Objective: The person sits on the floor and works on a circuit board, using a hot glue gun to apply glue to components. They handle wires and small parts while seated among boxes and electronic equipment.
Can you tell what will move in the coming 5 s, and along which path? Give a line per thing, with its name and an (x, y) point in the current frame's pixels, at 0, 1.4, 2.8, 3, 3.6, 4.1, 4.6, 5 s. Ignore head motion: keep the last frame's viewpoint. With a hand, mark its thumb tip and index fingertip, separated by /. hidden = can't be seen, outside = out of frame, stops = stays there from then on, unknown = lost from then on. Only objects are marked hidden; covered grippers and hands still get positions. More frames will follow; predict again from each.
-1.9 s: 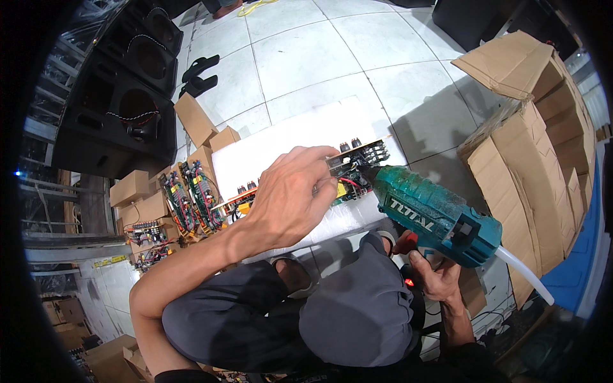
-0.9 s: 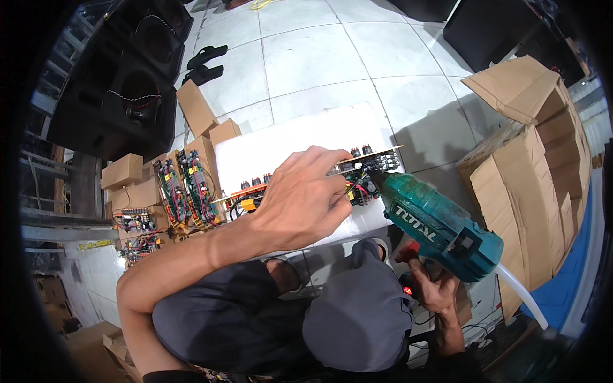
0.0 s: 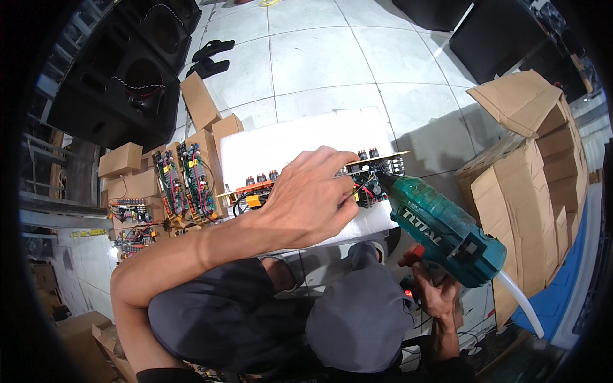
left hand: (346, 201)/(335, 200) (344, 196)/(334, 194) (334, 172)/(335, 168) (332, 174)/(332, 170) stops

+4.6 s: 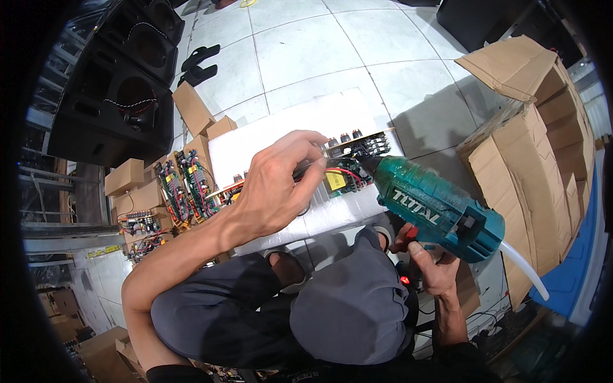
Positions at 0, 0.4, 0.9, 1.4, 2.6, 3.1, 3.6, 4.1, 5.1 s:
black cable on the circuit board: (323, 160) (322, 160) (317, 154) (317, 155) (321, 154) (323, 152) (333, 148) (347, 140) (345, 139)
left hand: (317, 163)/(315, 163) (316, 163)/(315, 163) (311, 161)/(309, 160) (312, 158)/(309, 157) (319, 160)/(317, 158) (318, 157)/(315, 157) (323, 154)/(319, 150) (336, 142)/(331, 137) (335, 141)/(329, 137)
right hand: (411, 246)/(408, 227) (412, 246)/(411, 220) (408, 251)/(407, 218) (418, 254)/(411, 218) (417, 252)/(408, 211) (412, 254)/(404, 213) (411, 255)/(405, 220) (404, 254)/(402, 227) (407, 248)/(400, 233)

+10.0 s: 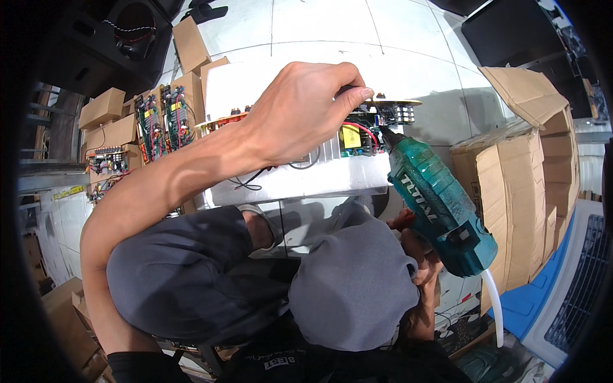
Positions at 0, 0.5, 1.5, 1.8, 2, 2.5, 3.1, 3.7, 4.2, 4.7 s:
teal hot glue gun: (440, 204) (445, 202) (446, 201) (464, 202) (471, 198) (480, 195) (494, 199) (459, 224) (453, 228) (448, 228)
black cable on the circuit board: (372, 100) (371, 100) (368, 160) (378, 171) (379, 170) (388, 165) (407, 144) (428, 120) (426, 119) (421, 115)
left hand: (365, 95)/(356, 90) (363, 94)/(354, 91) (345, 182)/(339, 175) (354, 206)/(357, 194) (355, 208)/(360, 194) (360, 207)/(370, 192) (395, 141)/(396, 130) (447, 112)/(445, 111) (442, 111)/(441, 108) (429, 101)/(425, 94)
right hand: (403, 230)/(400, 217) (403, 229)/(402, 212) (414, 232)/(412, 212) (444, 243)/(433, 210) (449, 246)/(445, 206) (457, 241)/(454, 209) (463, 254)/(462, 212) (416, 253)/(420, 228) (400, 255)/(405, 224) (395, 260)/(401, 233)

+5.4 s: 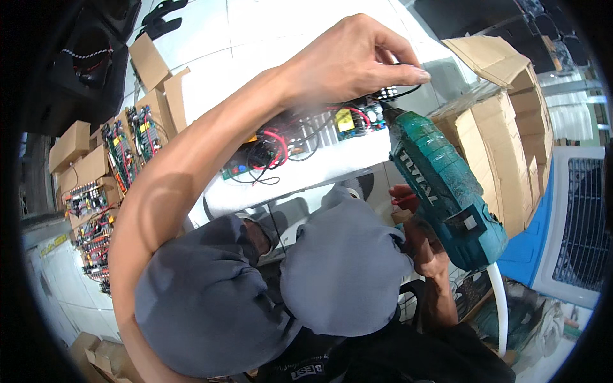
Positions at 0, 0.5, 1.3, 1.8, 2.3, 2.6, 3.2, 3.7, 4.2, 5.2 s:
teal hot glue gun: (443, 188) (446, 184) (445, 184) (446, 184) (446, 185) (447, 186) (442, 183) (440, 185) (461, 181) (507, 185)
black cable on the circuit board: (408, 92) (410, 91) (415, 91) (415, 91) (416, 91) (416, 91) (412, 91) (411, 94) (396, 73) (379, 64)
left hand: (418, 84)/(408, 78) (430, 76)/(421, 77) (429, 83)/(419, 70) (431, 84)/(421, 72) (429, 82)/(420, 72) (429, 84)/(419, 72) (427, 82)/(416, 77) (421, 86)/(409, 77) (395, 70)/(388, 72) (371, 60)/(372, 63)
right hand: (411, 227)/(401, 194) (405, 226)/(399, 200) (397, 214)/(396, 204) (398, 227)/(392, 204) (402, 216)/(397, 203) (401, 219)/(398, 204) (399, 228)/(399, 199) (398, 228)/(398, 195) (442, 223)/(439, 193) (484, 236)/(474, 191)

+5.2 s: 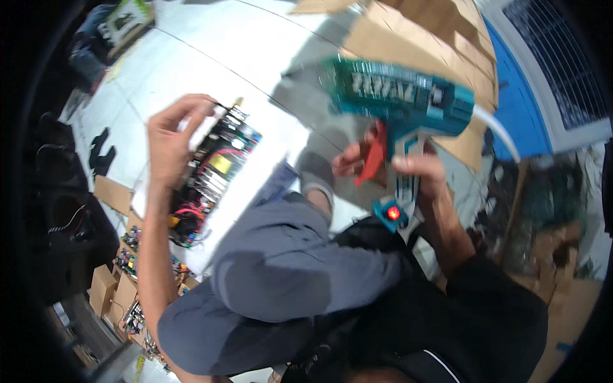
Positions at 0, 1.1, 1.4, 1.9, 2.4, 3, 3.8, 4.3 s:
teal hot glue gun: (397, 98) (398, 167) (459, 193) (441, 182) stops
black cable on the circuit board: (218, 104) (209, 116) (206, 109) (189, 114) (190, 112) (191, 110) (192, 109) (195, 108)
left hand: (209, 109)/(215, 108) (196, 114)/(203, 114) (190, 110)/(198, 110) (173, 114)/(182, 108) (171, 113)/(181, 107) (172, 114)/(181, 107) (175, 113)/(183, 106) (177, 112)/(185, 106)
right hand: (404, 166)/(368, 130) (400, 202)/(395, 191) (457, 221)/(453, 211) (434, 202)/(435, 199) stops

